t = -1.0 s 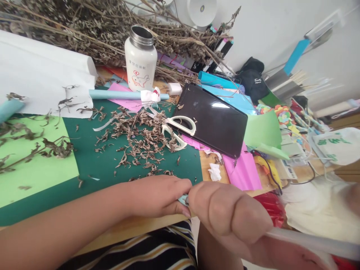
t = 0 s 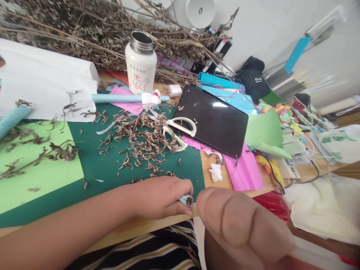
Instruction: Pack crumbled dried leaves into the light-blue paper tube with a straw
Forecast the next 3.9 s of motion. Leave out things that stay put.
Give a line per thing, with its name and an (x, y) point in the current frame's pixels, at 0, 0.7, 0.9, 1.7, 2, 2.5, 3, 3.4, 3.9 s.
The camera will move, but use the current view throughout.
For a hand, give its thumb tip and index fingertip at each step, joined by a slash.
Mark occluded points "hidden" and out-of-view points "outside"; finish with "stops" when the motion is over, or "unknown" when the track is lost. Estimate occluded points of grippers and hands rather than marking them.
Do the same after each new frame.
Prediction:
short light-blue paper tube: (186, 200) (185, 200) (161, 164) (121, 169) (123, 169) (102, 152) (157, 180) (188, 193) hidden
translucent white straw: (286, 220) (310, 206) (316, 202) (199, 172) stops
left hand: (196, 213)/(187, 203) (194, 211)/(185, 204) (153, 139)/(160, 164) (120, 136)/(115, 136) (119, 137)/(115, 134) (85, 124)/(75, 126) (152, 162)/(157, 168) (175, 204)/(192, 182) (181, 197)/(194, 194)

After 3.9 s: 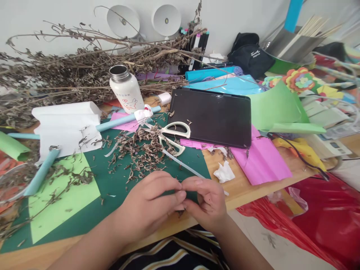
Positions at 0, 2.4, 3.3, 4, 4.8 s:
translucent white straw: (194, 172) (219, 200) (233, 160) (231, 162) (278, 210)
left hand: (176, 203)/(186, 198) (192, 206)/(194, 204) (193, 209)/(196, 203) (193, 209)/(195, 206) (191, 212)/(195, 202)
right hand: (183, 201)/(191, 187) (189, 200)/(211, 220) (231, 161)/(230, 157) (232, 163)/(237, 161) unknown

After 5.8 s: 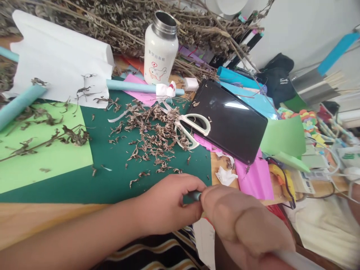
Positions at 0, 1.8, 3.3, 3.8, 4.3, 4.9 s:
short light-blue paper tube: (194, 196) (202, 206) (165, 157) (119, 162) (149, 214) (150, 202)
translucent white straw: (278, 254) (314, 229) (299, 210) (199, 168) (209, 187) (191, 167)
left hand: (199, 204)/(206, 204) (210, 211)/(210, 218) (171, 141)/(181, 172) (83, 117)/(128, 125) (161, 230)/(178, 199) (159, 203)/(147, 209)
right hand: (280, 249)/(251, 242) outside/(289, 244) outside/(300, 226) (205, 171)/(205, 159) (166, 214)/(169, 207) (194, 165)/(193, 167)

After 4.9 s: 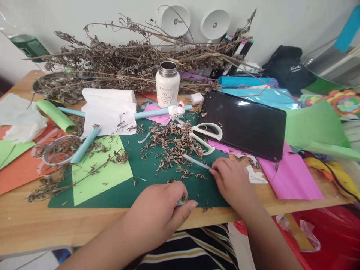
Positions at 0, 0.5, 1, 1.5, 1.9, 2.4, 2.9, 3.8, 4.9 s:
short light-blue paper tube: (182, 200) (167, 194) (167, 194) (166, 194) (166, 194) (165, 193) (164, 193) (161, 196) hidden
translucent white straw: (213, 170) (215, 180) (208, 182) (205, 183) (198, 183) (198, 182) (205, 180) (204, 181) (251, 176)
left hand: (189, 200)/(180, 206) (167, 189)/(159, 198) (166, 190)/(158, 197) (164, 191)/(158, 197) (167, 190)/(160, 197) (166, 191)/(158, 198) (165, 190)/(157, 196) (162, 192)/(154, 198) (170, 186)/(164, 200)
right hand: (215, 168)/(215, 171) (208, 183)/(200, 176) (196, 188)/(188, 187) (187, 191)/(178, 185) (177, 192)/(181, 194) (177, 191)/(179, 195) (181, 188)/(185, 192) (180, 191)/(187, 197) (219, 180)/(216, 178)

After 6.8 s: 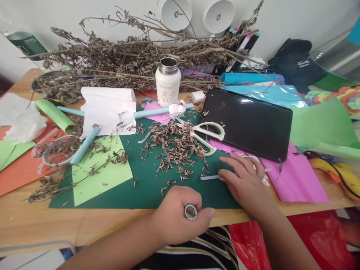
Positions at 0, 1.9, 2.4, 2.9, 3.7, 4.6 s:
short light-blue paper tube: (191, 212) (212, 211) (210, 212) (211, 212) (202, 213) (201, 210)
translucent white straw: (233, 175) hidden hidden hidden (296, 234) (298, 229)
left hand: (209, 209)/(189, 218) (215, 218)/(206, 220) (214, 217)/(206, 222) (212, 217)/(207, 222) (210, 214)/(201, 222) (212, 216)/(201, 220)

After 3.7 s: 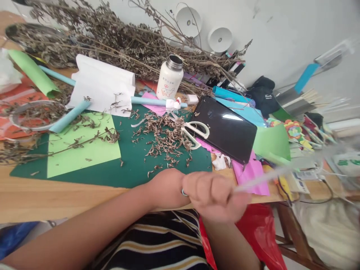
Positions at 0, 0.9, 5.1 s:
translucent white straw: (253, 182) (254, 184) (250, 203)
right hand: (253, 204)/(222, 204) (276, 190)/(235, 197) (266, 210)/(221, 207)

